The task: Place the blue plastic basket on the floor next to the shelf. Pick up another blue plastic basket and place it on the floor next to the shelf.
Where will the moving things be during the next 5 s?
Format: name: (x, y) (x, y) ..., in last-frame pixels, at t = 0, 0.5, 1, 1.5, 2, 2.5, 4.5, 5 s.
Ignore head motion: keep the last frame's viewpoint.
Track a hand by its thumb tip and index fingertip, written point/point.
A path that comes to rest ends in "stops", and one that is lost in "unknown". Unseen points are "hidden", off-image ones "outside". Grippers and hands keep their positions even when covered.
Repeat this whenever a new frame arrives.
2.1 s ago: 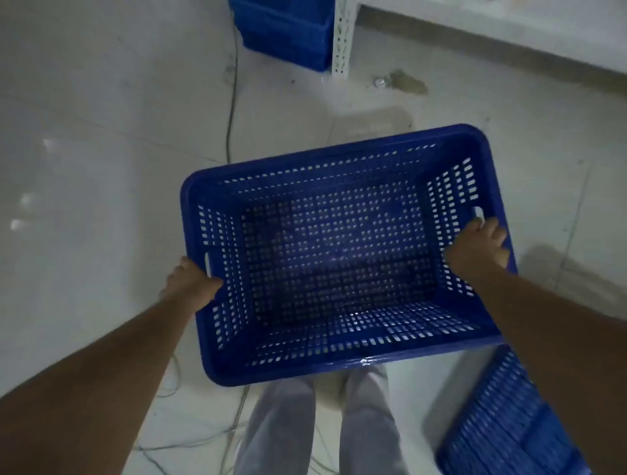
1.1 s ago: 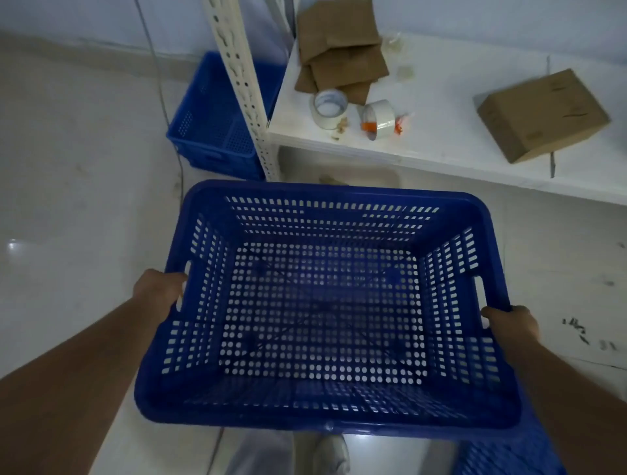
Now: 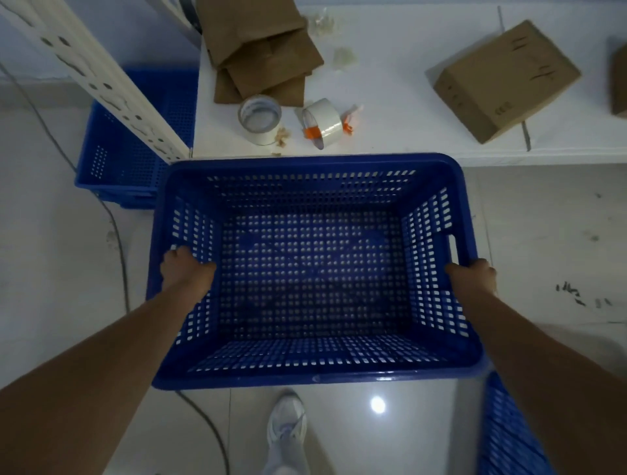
dark blue plastic basket: (315, 272) (569, 456) stops
lighter blue plastic basket: (509, 436) (509, 436) (509, 436) outside outside outside (326, 279) (333, 267)
left hand: (213, 261)/(194, 257) (542, 318)/(536, 324) outside outside outside outside outside outside
right hand: (448, 266)/(467, 265) outside outside outside outside outside outside outside

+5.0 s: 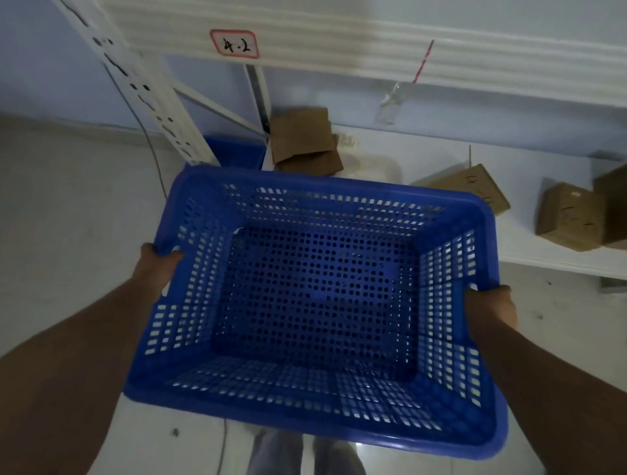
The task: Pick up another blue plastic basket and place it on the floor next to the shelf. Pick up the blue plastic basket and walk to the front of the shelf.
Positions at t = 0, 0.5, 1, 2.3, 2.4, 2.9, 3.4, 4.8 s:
lighter blue plastic basket: (321, 306) (314, 307) (313, 303) (316, 303) (318, 303) (337, 298) stops
left hand: (183, 252)/(159, 251) (173, 248)/(154, 243) (168, 254)/(153, 242) (176, 255)/(160, 237) (178, 255)/(154, 231) (201, 248)/(193, 262) outside/(573, 330) outside
right hand: (470, 290)/(489, 296) (468, 294)/(483, 306) (468, 306)/(490, 304) (478, 305)/(501, 299) (479, 307)/(501, 299) (491, 331)/(488, 312) outside outside

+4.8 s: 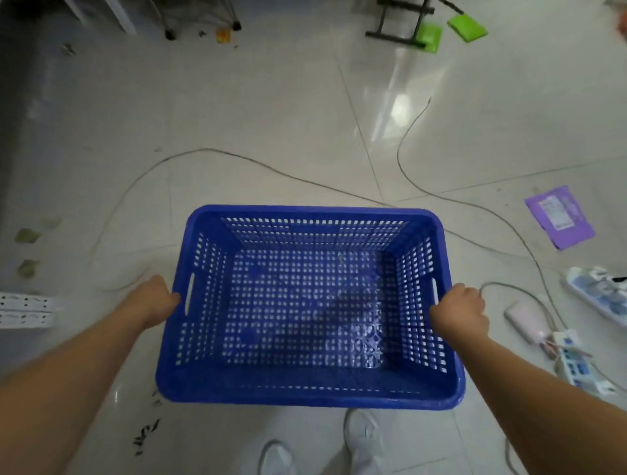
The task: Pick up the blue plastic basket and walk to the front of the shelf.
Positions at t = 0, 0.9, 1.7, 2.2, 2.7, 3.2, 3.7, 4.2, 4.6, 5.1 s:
blue perforated plastic basket: (312, 306) (294, 350) hidden hidden hidden hidden hidden hidden hidden hidden
left hand: (181, 294)/(160, 287) (108, 324)/(88, 342) unknown
right hand: (441, 311)/(455, 298) (461, 280)/(471, 294) unknown

